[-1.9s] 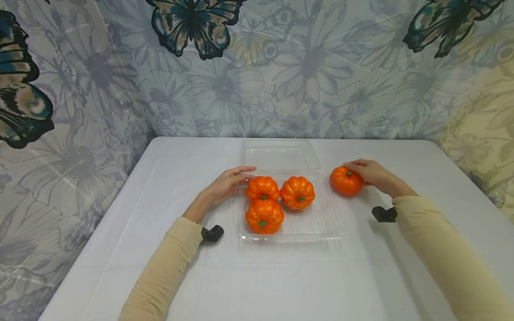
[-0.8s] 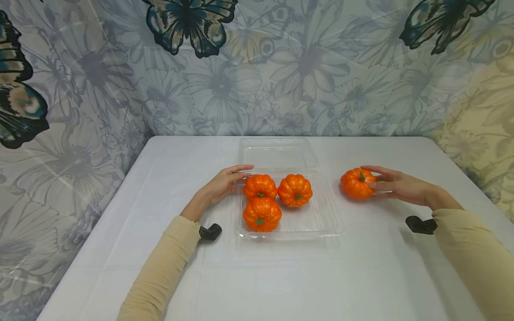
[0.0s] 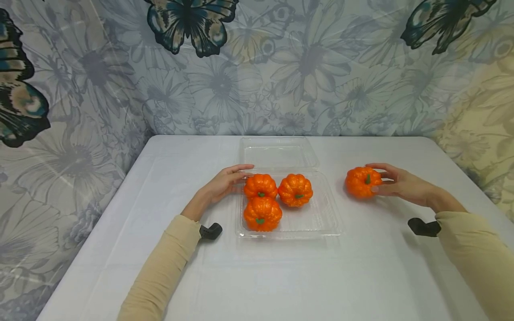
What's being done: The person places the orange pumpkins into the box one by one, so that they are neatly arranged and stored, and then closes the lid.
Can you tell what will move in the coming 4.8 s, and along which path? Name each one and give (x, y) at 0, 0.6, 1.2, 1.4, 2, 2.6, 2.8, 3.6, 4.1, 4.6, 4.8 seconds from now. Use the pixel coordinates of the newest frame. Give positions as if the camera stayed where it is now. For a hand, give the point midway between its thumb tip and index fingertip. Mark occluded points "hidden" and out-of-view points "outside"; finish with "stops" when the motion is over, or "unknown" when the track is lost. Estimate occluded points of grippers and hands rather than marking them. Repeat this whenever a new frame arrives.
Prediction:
orange pumpkin: (363, 182) (362, 175) (359, 172) (357, 173) (344, 180) (328, 190) (320, 196) (304, 210) (302, 212) stops
right hand: (378, 178) (377, 170) (374, 168) (372, 169) (359, 178) (342, 189) (334, 196) (316, 209) (314, 212) stops

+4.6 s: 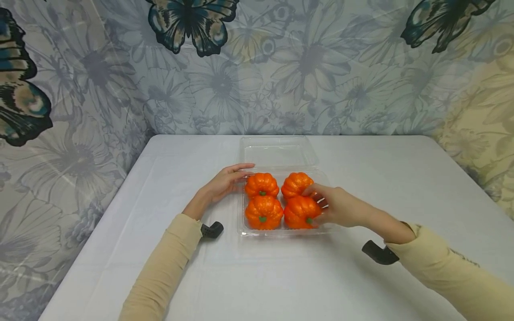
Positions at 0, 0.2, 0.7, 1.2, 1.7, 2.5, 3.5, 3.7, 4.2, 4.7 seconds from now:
clear plastic box with hinged lid: (286, 189) (286, 189) (286, 189) (286, 189) (286, 189) (286, 181) (290, 197) (291, 199) stops
left hand: (257, 169) (257, 170) (256, 169) (251, 164) stops
right hand: (315, 211) (314, 211) (321, 189) (338, 152) (329, 165) (328, 164) (329, 170) (330, 171) (333, 171) (333, 175)

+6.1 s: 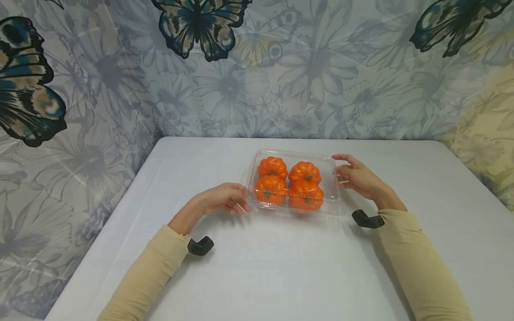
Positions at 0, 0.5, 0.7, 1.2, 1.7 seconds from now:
right hand: (342, 163) (348, 187) (349, 198) (345, 202) unknown

